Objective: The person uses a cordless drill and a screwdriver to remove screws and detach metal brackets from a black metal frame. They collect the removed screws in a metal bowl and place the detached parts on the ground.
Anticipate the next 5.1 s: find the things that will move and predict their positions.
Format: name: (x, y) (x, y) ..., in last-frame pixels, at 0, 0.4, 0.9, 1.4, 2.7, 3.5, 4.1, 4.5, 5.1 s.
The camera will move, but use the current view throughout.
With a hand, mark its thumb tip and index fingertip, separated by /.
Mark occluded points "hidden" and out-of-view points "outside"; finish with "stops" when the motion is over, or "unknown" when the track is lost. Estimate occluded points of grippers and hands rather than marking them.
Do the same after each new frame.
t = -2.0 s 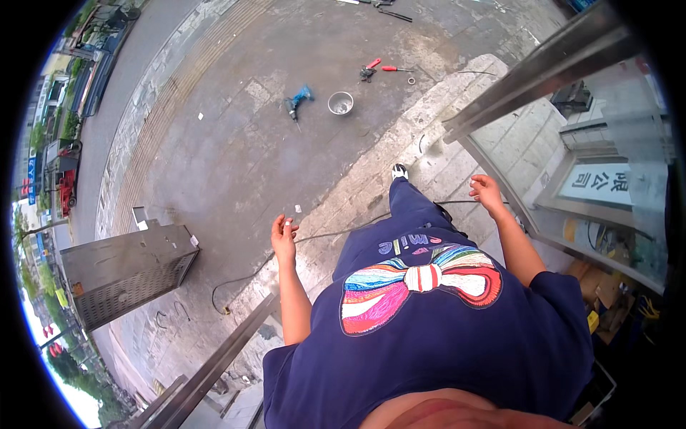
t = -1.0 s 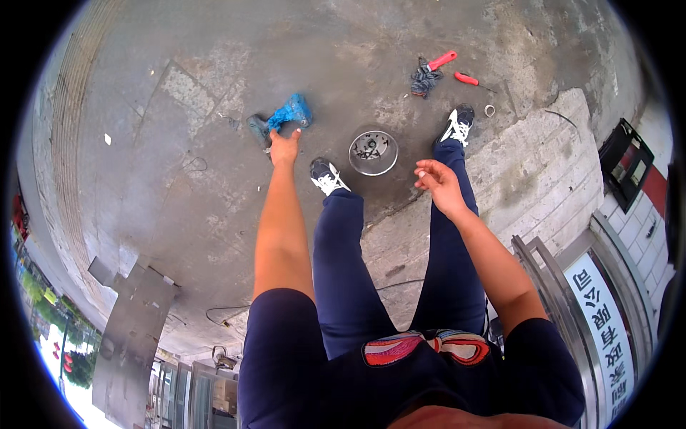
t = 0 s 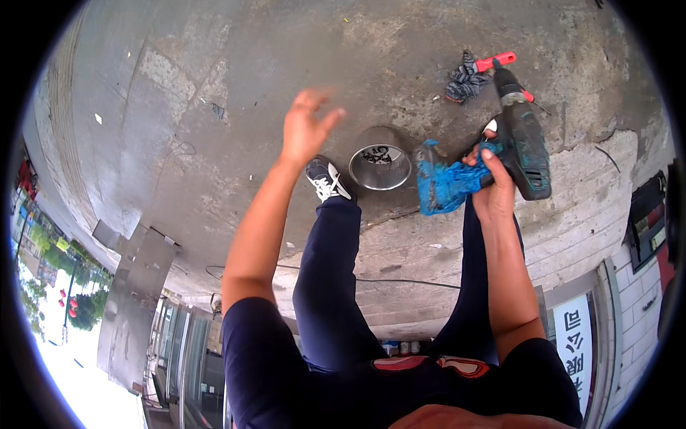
blue and black cordless drill: (504, 156) (522, 167) (481, 163) (580, 206) (638, 256) (629, 173) (640, 148) (642, 150) (642, 142)
round metal bowl: (379, 161) (379, 161) (383, 168) (416, 188) hidden hidden hidden hidden hidden
left hand: (340, 114)/(332, 91) (319, 84)/(314, 85) (365, 173)/(353, 164) (379, 211)/(374, 207) unknown
right hand: (485, 151)/(486, 133) (489, 164)/(491, 145) (470, 166)/(477, 147) (603, 246)/(604, 229) (660, 250)/(655, 249) (661, 157)/(656, 147) (659, 140)/(655, 136) stops

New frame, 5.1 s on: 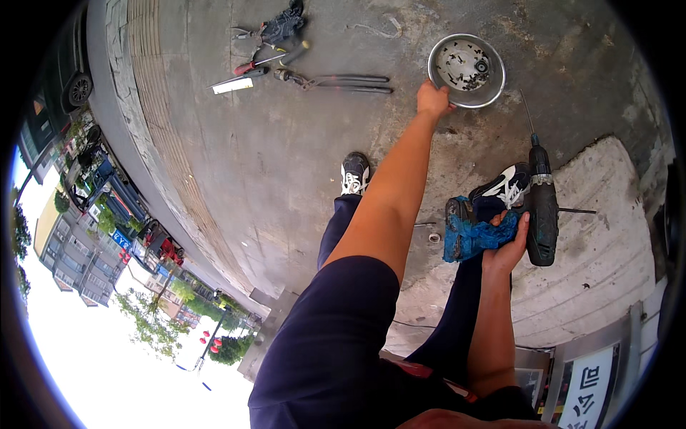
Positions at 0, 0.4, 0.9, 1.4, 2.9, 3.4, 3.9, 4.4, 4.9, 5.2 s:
blue and black cordless drill: (527, 214) (564, 252) (633, 320) (618, 348) hidden hidden hidden hidden hidden hidden
round metal bowl: (466, 71) (361, 125) outside hidden hidden hidden hidden hidden hidden hidden
left hand: (449, 85)/(441, 80) (329, 149)/(329, 141) (249, 57)/(252, 51) unknown
right hand: (529, 213)/(511, 213) (554, 255)/(551, 243) (633, 322)/(634, 311) (624, 341)/(618, 340) unknown

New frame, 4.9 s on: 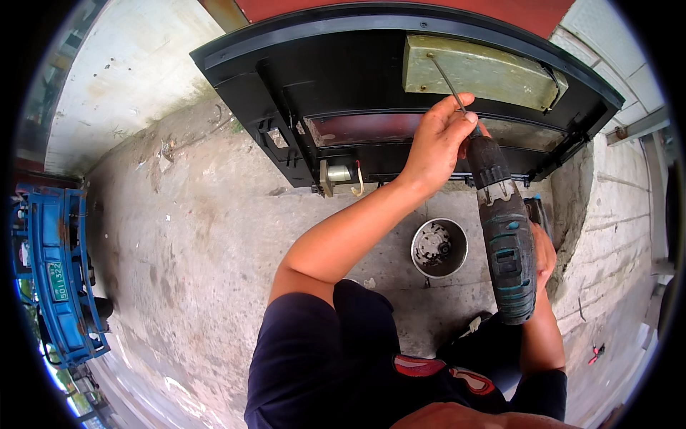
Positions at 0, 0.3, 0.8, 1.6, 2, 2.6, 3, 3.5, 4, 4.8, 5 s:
blue and black cordless drill: (506, 231) (503, 230) (494, 239) (483, 239) (499, 238) (498, 240) (498, 239) (496, 237) (490, 239) (534, 254) (525, 250)
left hand: (473, 115)/(474, 100) (471, 112)/(472, 97) (400, 90)/(423, 107) (408, 85)/(428, 98) (445, 82)/(452, 79) (390, 83)/(404, 95) (406, 87)/(409, 92) (404, 83)/(405, 87) (402, 78)/(407, 80) (413, 75)/(410, 63) (410, 94)/(410, 98)
right hand: (503, 250)/(520, 225) (500, 245)/(519, 220) (541, 259)/(544, 214) (519, 250)/(523, 212) (524, 248)/(529, 215) (525, 251)/(531, 227) (521, 248)/(525, 228) (511, 251)/(522, 227) (504, 251)/(518, 233) (516, 268)/(524, 249) (514, 266)/(521, 246)

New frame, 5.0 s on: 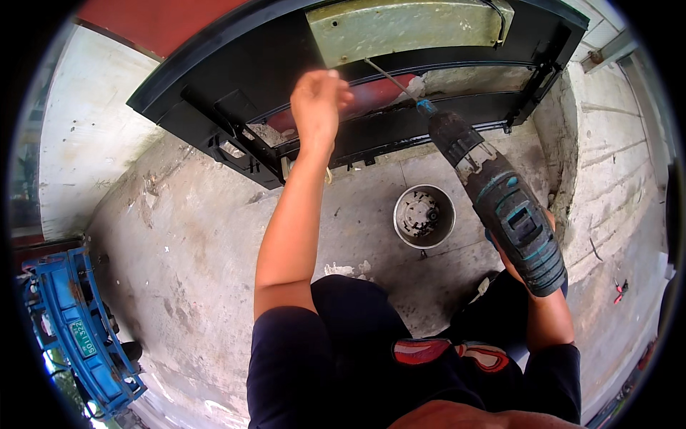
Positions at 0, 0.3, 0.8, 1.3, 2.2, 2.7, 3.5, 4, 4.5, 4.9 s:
blue and black cordless drill: (504, 204) (468, 208) (454, 207) (428, 221) (442, 221) (523, 236) (569, 184) (544, 175) stops
left hand: (334, 70)/(338, 74) (365, 76)/(373, 71) (365, 75)/(370, 69) (338, 73)/(360, 73) (327, 65)/(348, 67) (384, 96)/(394, 101) (487, 55)/(492, 42) (475, 60)/(494, 53) stops
right hand: (495, 223)/(499, 200) (466, 227)/(477, 192) (461, 220)/(470, 189) (461, 224)/(462, 191) (458, 232)/(469, 207) (526, 242)/(533, 222) (558, 198)/(563, 183) (536, 187)/(538, 175) (543, 191)/(547, 181) (554, 190)/(547, 173)

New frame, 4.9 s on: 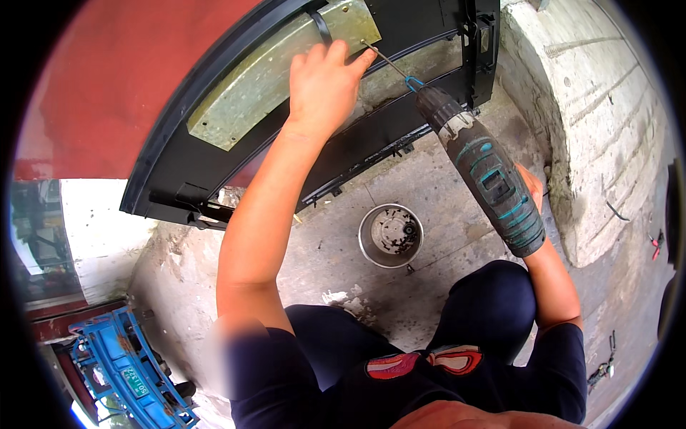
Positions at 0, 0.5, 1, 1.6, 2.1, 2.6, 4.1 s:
blue and black cordless drill: (485, 172) (467, 182) (469, 185) (467, 186) (501, 184) (536, 188) (485, 160)
left hand: (352, 72)/(370, 55) (353, 73)/(359, 61) (354, 73)/(352, 65) (353, 72)/(351, 65) (362, 68)/(356, 45) (357, 107)/(360, 98) (317, 54)/(301, 34)
right hand: (490, 186)/(489, 162) (482, 190)/(491, 165) (481, 194)/(489, 165) (484, 196)/(491, 170) (496, 204)/(501, 181) (520, 213)/(526, 187) (540, 174)/(503, 136)

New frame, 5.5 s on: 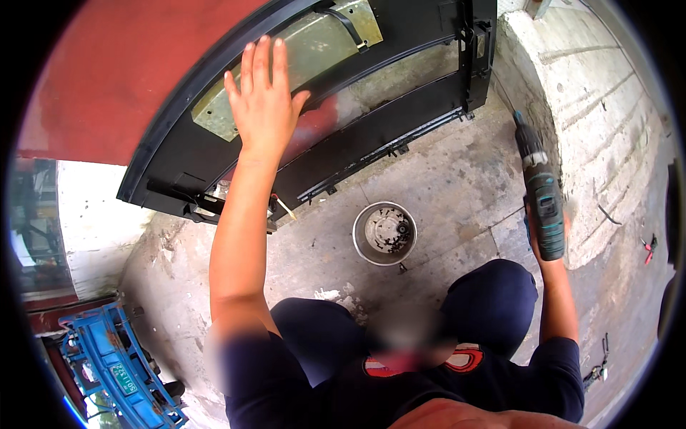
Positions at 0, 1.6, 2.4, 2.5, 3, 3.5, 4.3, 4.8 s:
blue and black cordless drill: (541, 193) (501, 229) stops
rectangular galvanized metal cover: (295, 59) (285, 66) (284, 69) (286, 76) (363, 164) (478, 162) (592, 157) (581, 164)
left hand: (302, 91)/(287, 43) (194, 118)/(211, 127) (214, 125)/(226, 130) (220, 134)/(224, 134) (305, 201)/(292, 184) (403, 182)/(412, 157) (431, 188)/(439, 161) (400, 197)/(410, 173)
right hand: (533, 211)/(537, 199) outside/(369, 34) (360, 13)/(370, 13) (378, 23)/(377, 17) (435, 118)/(434, 117) (543, 161)/(540, 147) (594, 212)/(592, 203) (518, 256)/(524, 233)

